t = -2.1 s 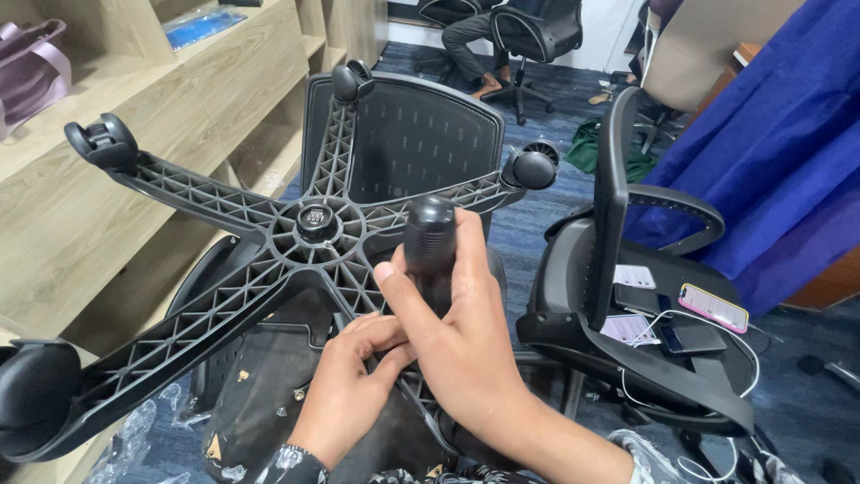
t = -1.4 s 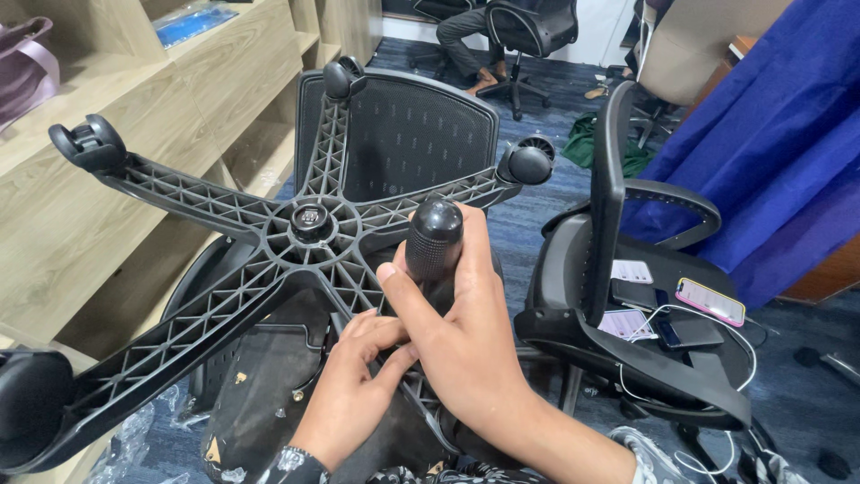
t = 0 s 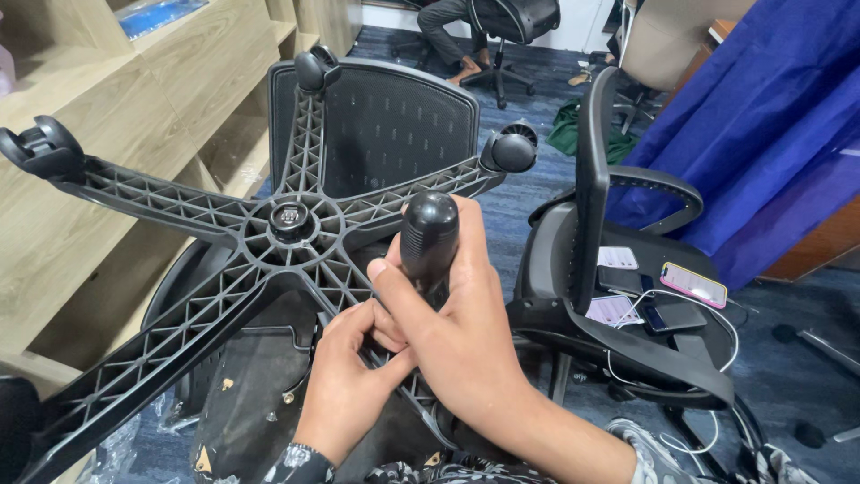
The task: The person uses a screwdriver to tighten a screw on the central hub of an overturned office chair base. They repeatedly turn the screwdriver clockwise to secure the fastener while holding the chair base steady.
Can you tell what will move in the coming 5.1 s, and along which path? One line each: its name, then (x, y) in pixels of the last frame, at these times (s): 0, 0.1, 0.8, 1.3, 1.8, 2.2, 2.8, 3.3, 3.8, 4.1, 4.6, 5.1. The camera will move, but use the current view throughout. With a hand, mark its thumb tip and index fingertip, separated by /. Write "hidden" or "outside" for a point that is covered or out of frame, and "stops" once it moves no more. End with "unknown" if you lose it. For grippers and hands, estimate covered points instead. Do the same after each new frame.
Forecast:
black-handled screwdriver: (429, 257) (432, 253) (437, 251) (435, 256) (434, 243) (443, 239) (444, 243) (432, 246) (442, 240) (430, 240) (446, 236) (464, 244)
left hand: (422, 348)/(398, 344) (417, 357)/(398, 334) (422, 354)/(414, 347) (427, 356)/(420, 318) (417, 345)/(418, 335) (421, 342)/(417, 331) (426, 346)/(420, 330) (424, 345)/(418, 332) (425, 348)/(419, 331) stops
right hand: (377, 265)/(410, 221) (382, 266)/(415, 234) (388, 265)/(415, 225) (382, 263)/(416, 226) (397, 252)/(421, 207) (417, 246)/(450, 154) (438, 236)/(450, 169) (439, 232)/(432, 160) (438, 195)/(442, 153) (442, 207)/(452, 157) (478, 212)/(474, 164) (457, 211)/(475, 180)

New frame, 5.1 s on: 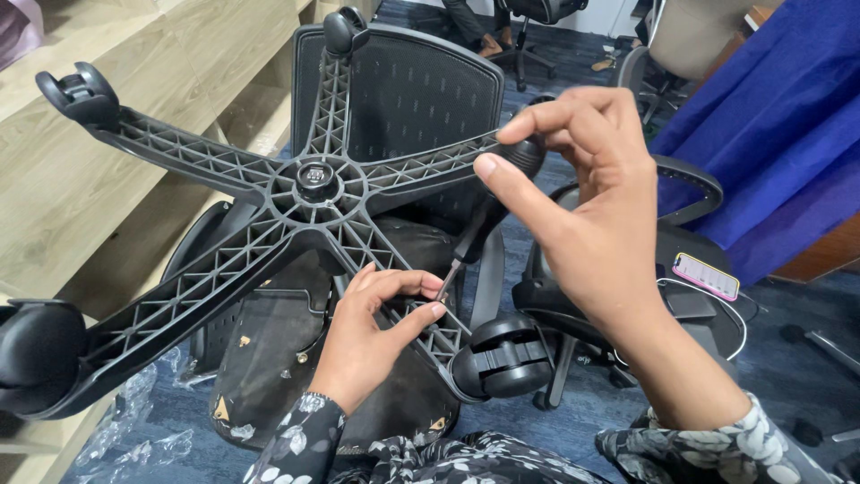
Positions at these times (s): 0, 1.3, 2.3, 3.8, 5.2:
black-handled screwdriver: (494, 203) (444, 190) (380, 196) (438, 183) (445, 197)
right hand: (490, 169)/(511, 136) (476, 144)/(464, 83) (386, 147)/(366, 112) (462, 124)/(430, 102) (480, 128)/(433, 118)

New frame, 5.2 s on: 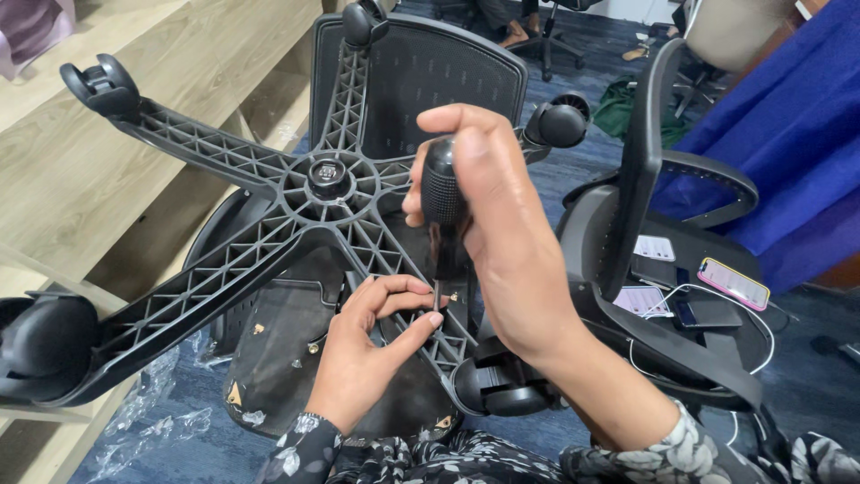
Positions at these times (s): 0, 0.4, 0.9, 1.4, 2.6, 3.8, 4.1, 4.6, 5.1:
black-handled screwdriver: (442, 215) (429, 215) (420, 210) (426, 205) (444, 198) (444, 204) (415, 209) (337, 244) (389, 157)
left hand: (433, 321)/(423, 295) (433, 321)/(422, 296) (432, 323)/(421, 300) (432, 321)/(425, 300) (433, 320)/(425, 295) (440, 326)/(433, 314) (435, 323)/(422, 310) (419, 296)/(410, 287) (410, 268)/(430, 256)
right hand: (478, 146)/(432, 130) (409, 201)/(442, 144) (396, 213)/(399, 133) (389, 200)/(426, 117) (416, 172)/(429, 127) (400, 183)/(440, 127) (392, 191)/(400, 109) (321, 284)/(347, 202) (377, 165)/(394, 78)

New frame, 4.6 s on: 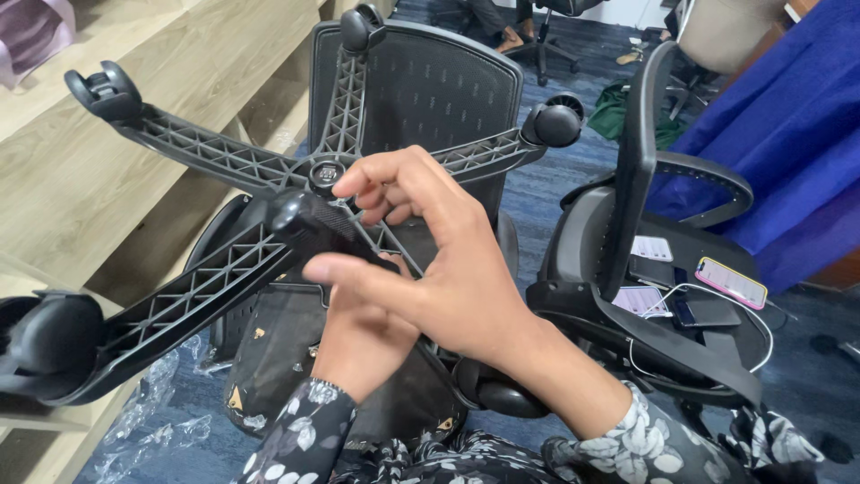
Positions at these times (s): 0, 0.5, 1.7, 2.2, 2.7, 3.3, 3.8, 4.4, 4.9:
black-handled screwdriver: (336, 239) (386, 154) (329, 137) (328, 145) (330, 139) (354, 131) (360, 159) (363, 156) (356, 154)
left hand: (417, 292)/(408, 284) (408, 264)/(427, 252) (346, 218)/(353, 208) (347, 230)/(352, 222) (344, 222)/(354, 211) (367, 227)/(382, 214) (372, 242)/(374, 241) (375, 250)/(376, 234) (380, 251)/(367, 240)
right hand: (322, 274)/(346, 195) (374, 159)/(390, 77) (321, 135)/(322, 50) (295, 130)/(332, 87) (294, 117)/(323, 72) (334, 109)/(350, 47) (357, 118)/(354, 67) (329, 138)/(361, 101) (345, 167)/(368, 82)

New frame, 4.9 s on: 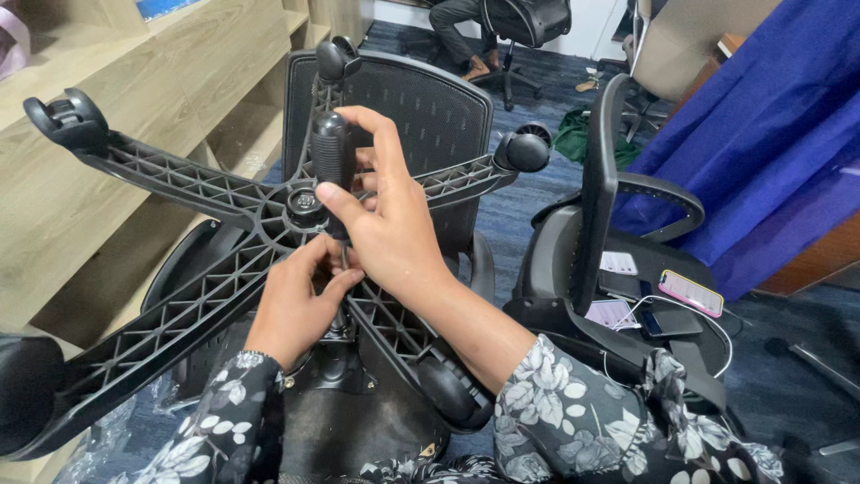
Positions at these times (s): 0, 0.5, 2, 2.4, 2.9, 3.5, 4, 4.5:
black-handled screwdriver: (333, 181) (335, 187) (349, 175) (371, 183) (325, 179) (330, 185) (363, 202) (356, 194)
left hand: (358, 274)/(344, 263) (358, 275)/(358, 268) (357, 264)/(361, 240) (371, 266)/(358, 261) (352, 256)/(367, 245) (354, 250)/(363, 241) (371, 265)/(356, 253) (360, 260)/(350, 258)
right hand: (322, 194)/(345, 113) (294, 197)/(313, 126) (340, 165)/(336, 104) (341, 156)/(355, 106) (333, 159)/(322, 102) (330, 169)/(329, 114) (322, 192)/(355, 119) (326, 194)/(341, 127)

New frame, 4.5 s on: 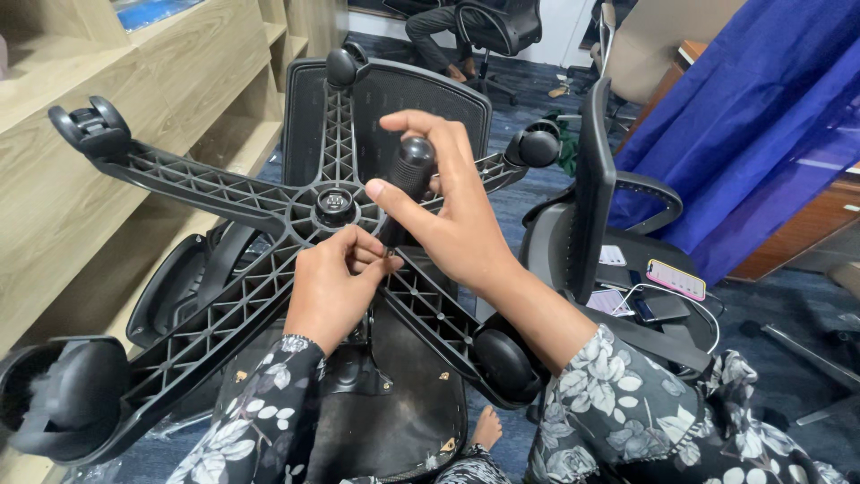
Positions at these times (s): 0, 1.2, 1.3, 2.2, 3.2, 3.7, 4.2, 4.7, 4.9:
black-handled screwdriver: (403, 192) (389, 182) (389, 190) (398, 189) (387, 182) (403, 189) (403, 182) (408, 183) (401, 179)
left hand: (388, 260)/(378, 258) (392, 265)/(388, 251) (393, 268)/(380, 260) (399, 273)/(387, 259) (386, 264)/(393, 252) (397, 268)/(375, 263) (393, 266)/(394, 254) stops
right hand: (375, 192)/(388, 125) (382, 184)/(385, 111) (373, 191)/(380, 124) (393, 167)/(388, 119) (385, 170)/(388, 118) (385, 170)/(398, 107) (399, 154)/(418, 90) (392, 164)/(418, 82) (402, 165)/(400, 106)

